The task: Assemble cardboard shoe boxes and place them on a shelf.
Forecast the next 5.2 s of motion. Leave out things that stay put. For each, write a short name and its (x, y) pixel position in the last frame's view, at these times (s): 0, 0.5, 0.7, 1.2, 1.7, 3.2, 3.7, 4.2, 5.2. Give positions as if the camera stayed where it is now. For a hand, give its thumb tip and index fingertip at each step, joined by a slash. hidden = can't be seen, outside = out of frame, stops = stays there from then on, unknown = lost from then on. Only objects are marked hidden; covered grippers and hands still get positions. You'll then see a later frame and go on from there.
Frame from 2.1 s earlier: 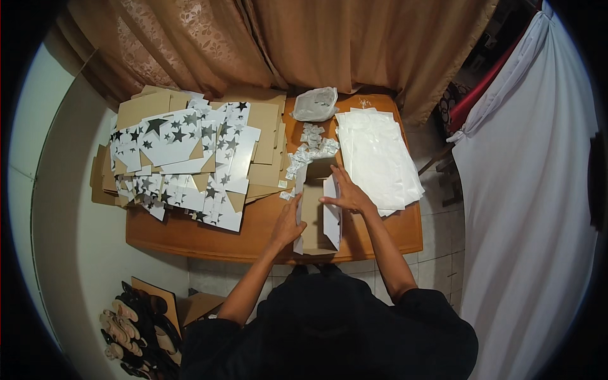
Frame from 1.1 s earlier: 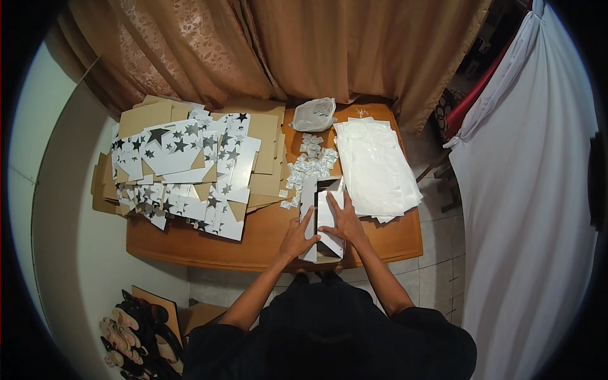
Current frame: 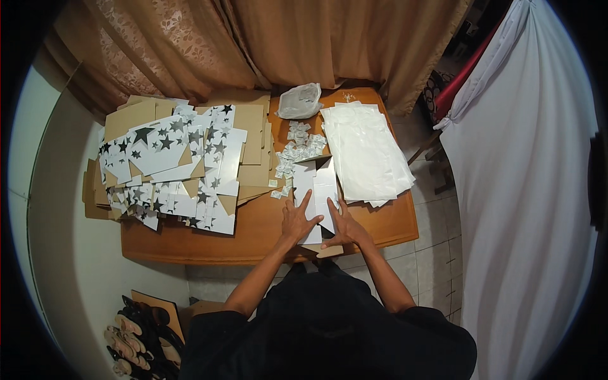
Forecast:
left hand: (321, 218)/(310, 191) (311, 216)/(304, 197) (309, 212)/(308, 193) (313, 219)/(315, 213) (313, 218)/(315, 213) (308, 232)/(310, 204) (307, 232)/(311, 206) (307, 233)/(311, 208) (311, 226)/(296, 198)
right hand: (325, 251)/(332, 200) (321, 238)/(328, 202) (327, 256)/(321, 234) (329, 225)/(333, 219) (325, 226)/(334, 221) (318, 239)/(336, 219) (317, 179)/(301, 168) (322, 198)/(314, 194) (332, 201)/(339, 187)

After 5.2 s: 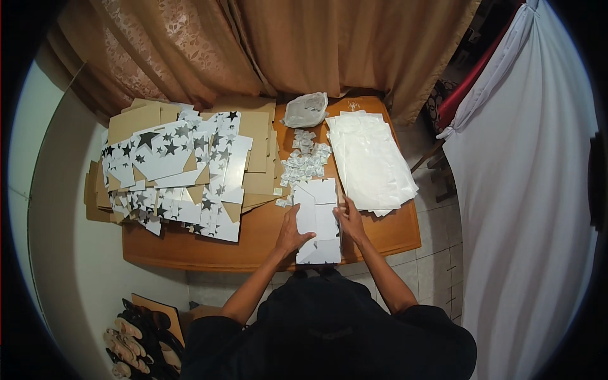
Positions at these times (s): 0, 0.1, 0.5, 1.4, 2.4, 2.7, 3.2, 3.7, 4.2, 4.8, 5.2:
star-patterned cardboard shoe box: (316, 220) (314, 223) (316, 221) (318, 222) (318, 220) (318, 220) (318, 221) (316, 221) (316, 219) (308, 182) (304, 199)
left hand: (315, 235)/(299, 207) (311, 233)/(298, 207) (317, 235)/(307, 208) (317, 234)/(308, 207) (318, 234)/(309, 208) (318, 232)/(309, 207) (318, 228)/(302, 200) (316, 227)/(302, 201) (316, 226)/(299, 199) (244, 197)/(241, 182) (272, 236)/(265, 217)
right hand: (335, 210)/(342, 196) (328, 225)/(339, 206) (323, 242)/(331, 238) (323, 244)/(334, 241) (320, 243)/(329, 238) (326, 242)/(337, 213) (325, 223)/(344, 194) (333, 224)/(349, 206) (323, 239)/(339, 210) (328, 235)/(334, 189) (325, 241)/(306, 230)

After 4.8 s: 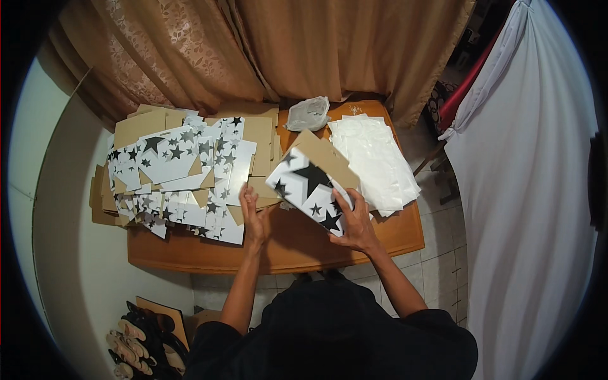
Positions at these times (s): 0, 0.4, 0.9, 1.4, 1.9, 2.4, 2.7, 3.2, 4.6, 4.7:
star-patterned cardboard shoe box: (313, 184) (309, 202) (311, 219) (309, 225) (310, 227) (306, 226) (305, 213) (305, 216) (291, 220) (291, 220)
left hand: (249, 198)/(247, 185) (277, 238)/(270, 219) (282, 252)/(267, 238) (279, 244)/(272, 236) (281, 246)/(269, 230) (259, 223)/(255, 215) (266, 213)/(264, 201) (269, 223)/(268, 206) (354, 189)/(349, 186) (350, 188)/(344, 185)
right hand: (332, 236)/(337, 191) (330, 243)/(310, 232) (343, 229)/(355, 218) (339, 227)/(349, 216) (334, 228)/(348, 207) (347, 213)/(353, 199) (339, 214)/(341, 193) (341, 218)/(339, 195) (394, 191)/(397, 180) (392, 188)/(395, 177)

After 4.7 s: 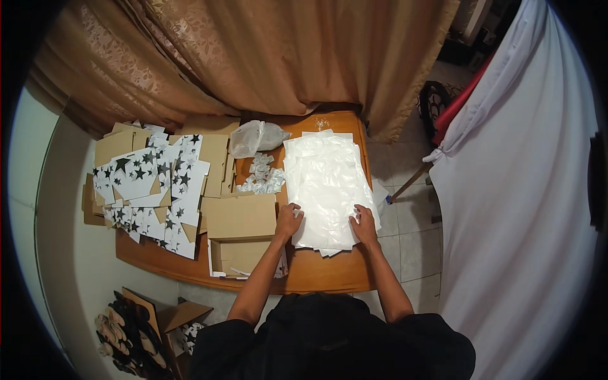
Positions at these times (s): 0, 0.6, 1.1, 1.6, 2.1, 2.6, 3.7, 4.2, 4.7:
white tissue paper sheet: (326, 203) (324, 202) (311, 205) (252, 265) (238, 261) (240, 251) (237, 251) (249, 249) (253, 254)
left hand: (302, 214)/(297, 210) (299, 209)/(293, 199) (267, 224)/(260, 210) (237, 237)/(217, 195) (202, 240)/(207, 234) (213, 238)/(215, 235) (213, 245)/(211, 238) (240, 262)/(241, 245) (242, 270)/(248, 244)
right hand: (350, 218)/(356, 206) (348, 211)/(361, 197) (337, 205)/(336, 200) (281, 262)/(274, 259) (293, 228)/(282, 234) (285, 237)/(287, 239) (273, 243)/(275, 231) (268, 252)/(263, 244) (270, 252)/(264, 241)

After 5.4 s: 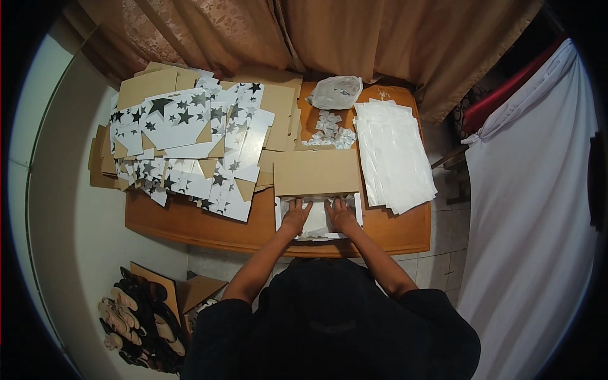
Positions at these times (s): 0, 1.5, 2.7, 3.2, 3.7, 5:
star-patterned cardboard shoe box: (317, 196) (317, 196) (292, 205) stops
left hand: (300, 230)/(309, 205) (298, 221)/(296, 208) (260, 232)/(256, 228) (278, 210)/(272, 204) (337, 162)/(333, 160) (340, 160)/(341, 157)
right hand: (332, 218)/(328, 203) (332, 215)/(331, 202) (334, 210)/(337, 200) (344, 198)/(347, 191) (352, 173)/(351, 168) (347, 161)/(350, 159)

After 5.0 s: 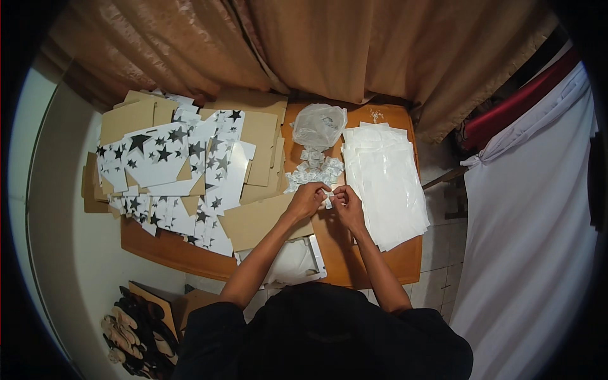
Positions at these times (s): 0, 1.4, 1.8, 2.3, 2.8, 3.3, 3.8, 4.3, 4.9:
star-patterned cardboard shoe box: (275, 240) (289, 235) (297, 230) (297, 227) (295, 256) (294, 257) (297, 253) stops
small silica gel packet: (329, 195) (300, 257) (300, 257) (300, 257) hidden hidden hidden hidden hidden
left hand: (325, 196)/(325, 192) (257, 260)/(252, 249) (266, 257)/(256, 245) (261, 218)/(244, 201) (259, 251)/(244, 234) (288, 280)/(285, 264) (290, 273)/(291, 264) (290, 274)/(294, 266) (297, 272)/(297, 266)
right hand: (332, 198)/(335, 195) (332, 247)/(328, 235) (338, 244)/(337, 232) (328, 207)/(342, 188) (356, 218)/(346, 221) (320, 263)/(330, 251) (313, 270)/(310, 265) (315, 274)/(310, 266) (311, 275)/(308, 267)

